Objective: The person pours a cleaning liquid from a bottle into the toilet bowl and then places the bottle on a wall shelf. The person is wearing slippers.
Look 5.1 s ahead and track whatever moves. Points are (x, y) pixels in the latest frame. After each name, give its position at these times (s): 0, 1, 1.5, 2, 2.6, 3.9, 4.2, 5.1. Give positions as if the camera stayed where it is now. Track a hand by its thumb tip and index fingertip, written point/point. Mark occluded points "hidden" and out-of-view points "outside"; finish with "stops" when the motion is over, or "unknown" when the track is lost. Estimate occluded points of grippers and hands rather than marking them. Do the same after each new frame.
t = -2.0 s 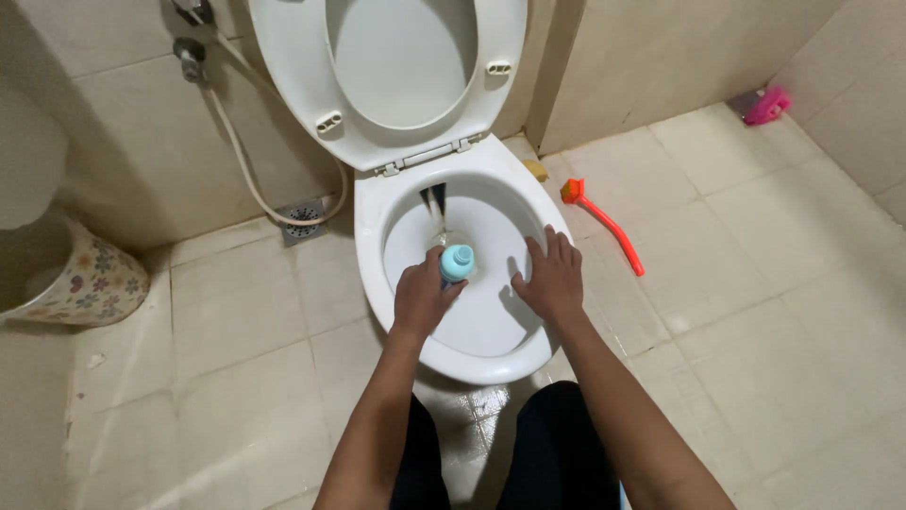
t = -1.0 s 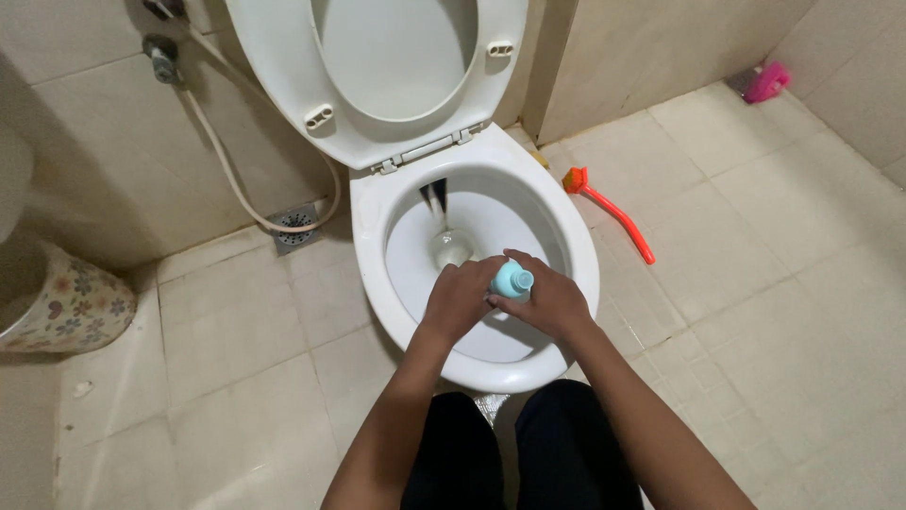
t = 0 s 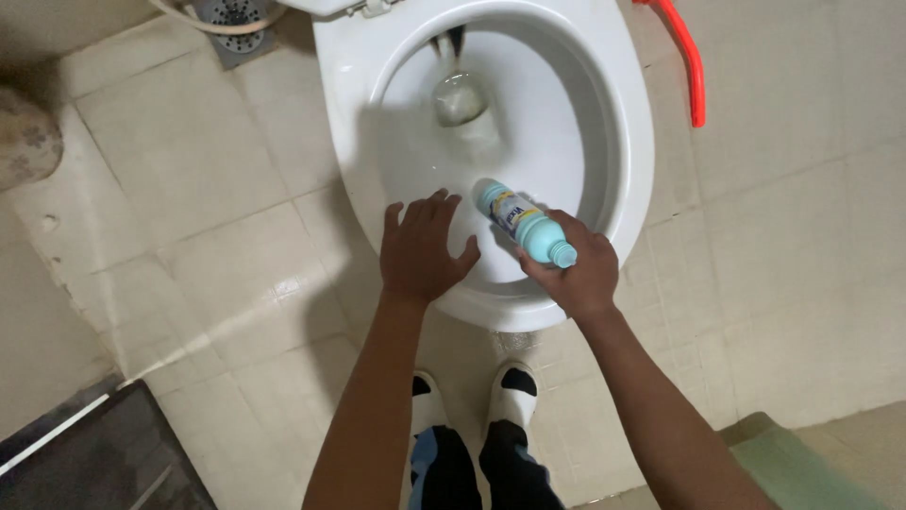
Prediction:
light blue cleaner bottle: (520, 221) (511, 211) (514, 220) (508, 219) (490, 248) hidden hidden hidden
left hand: (471, 240)/(452, 199) (474, 247)/(449, 208) (474, 252)/(451, 207) (475, 266)/(450, 220) (462, 289)/(465, 229) unknown
right hand: (517, 253)/(547, 215) (512, 249)/(539, 203) (513, 256)/(539, 215) (513, 257)/(531, 215) (472, 264)/(505, 222) unknown

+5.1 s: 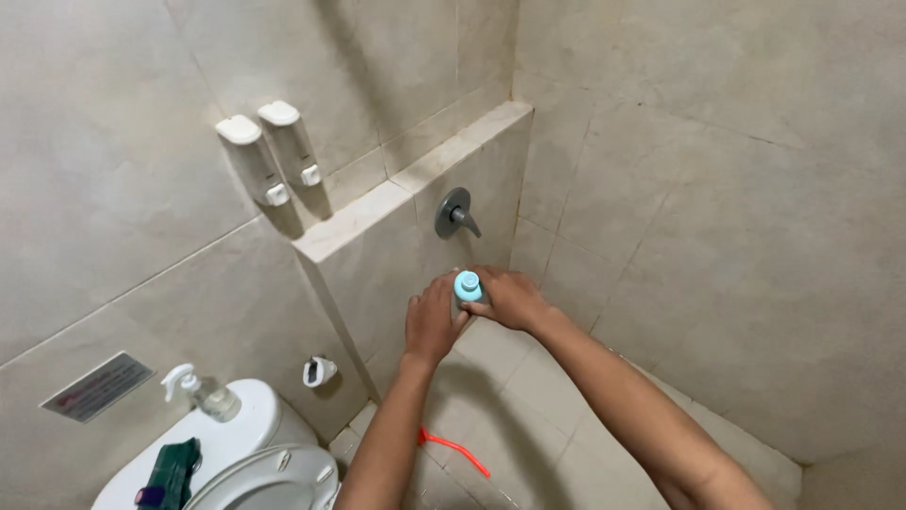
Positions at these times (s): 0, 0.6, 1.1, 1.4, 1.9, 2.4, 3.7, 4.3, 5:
light blue cleaner bottle: (467, 289) (448, 132) (417, 119) (413, 127) (403, 123) (397, 122) hidden hidden (380, 134)
purple bottle cap: (149, 497) (149, 497) (149, 497) (149, 497) (149, 497) (149, 497) (176, 465) (203, 444) (295, 289)
left hand: (471, 314)/(458, 272) (440, 173)/(426, 135) (407, 151)/(390, 126) (397, 152)/(384, 131) (399, 151)/(381, 128) (405, 160)/(374, 129) (171, 454)/(134, 461) (184, 434)/(164, 432) (304, 267)/(273, 241)
right hand: (466, 307)/(467, 270) (440, 155)/(431, 127) (404, 143)/(395, 113) (400, 146)/(391, 119) (395, 143)/(388, 116) (402, 149)/(396, 123) (209, 442)/(171, 433) (224, 423)/(189, 421) (309, 287)/(288, 269)

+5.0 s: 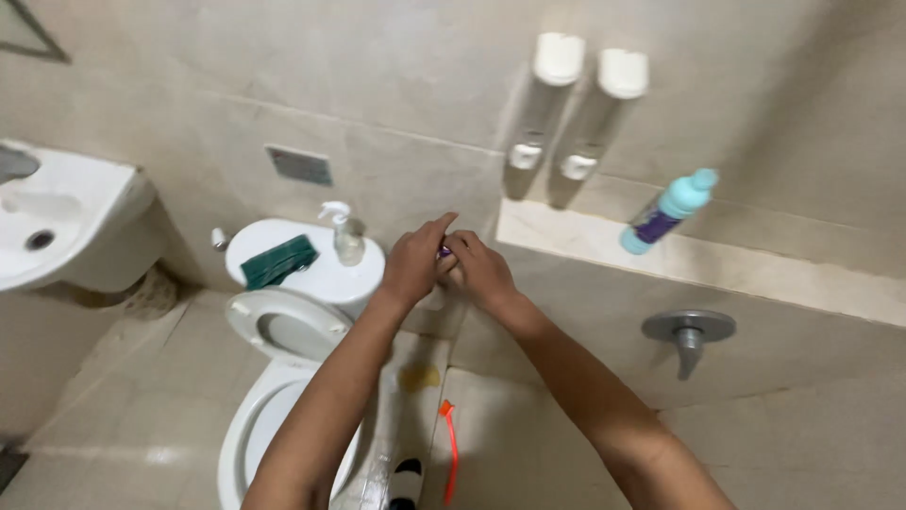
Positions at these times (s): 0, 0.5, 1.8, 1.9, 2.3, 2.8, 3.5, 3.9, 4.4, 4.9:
light blue cleaner bottle: (667, 213) (708, 220) (691, 220) stops
purple bottle cap: (444, 251) (715, 249) (729, 185) (730, 187) (724, 189) (723, 186) (730, 187) stops
left hand: (454, 261)/(452, 216) (716, 254)/(712, 202) (709, 209)/(704, 155) (709, 216)/(713, 160) (731, 216)/(717, 167) (725, 219)/(715, 171) (717, 217)/(713, 173) (710, 218)/(715, 172) (714, 219)/(716, 177) (710, 215)/(717, 179)
right hand: (446, 273)/(445, 244) (707, 262)/(719, 234) (715, 196)/(732, 169) (717, 195)/(736, 172) (742, 193)/(730, 173) (714, 195)/(741, 195) (720, 199)/(740, 168) (723, 202)/(751, 156) (713, 200)/(749, 164) (719, 192)/(742, 155)

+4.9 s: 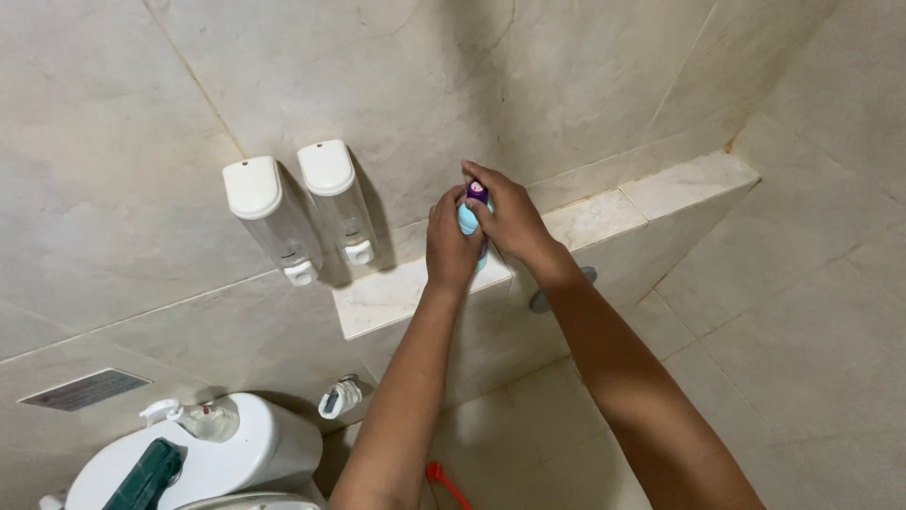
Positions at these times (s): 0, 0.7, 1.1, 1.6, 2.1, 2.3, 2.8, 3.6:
left hand: (479, 218)/(464, 187) (484, 222)/(460, 185) (481, 222)/(460, 190) (479, 212)/(465, 189) (486, 208)/(473, 190) (488, 217)/(473, 191) (486, 208)/(471, 194) (449, 356)/(436, 332)
right hand: (468, 201)/(464, 162) (466, 206)/(476, 179) (467, 197)/(469, 165) (471, 198)/(476, 173) (476, 201)/(486, 175) (476, 199)/(482, 174) (476, 201)/(485, 176) (442, 348)/(436, 321)

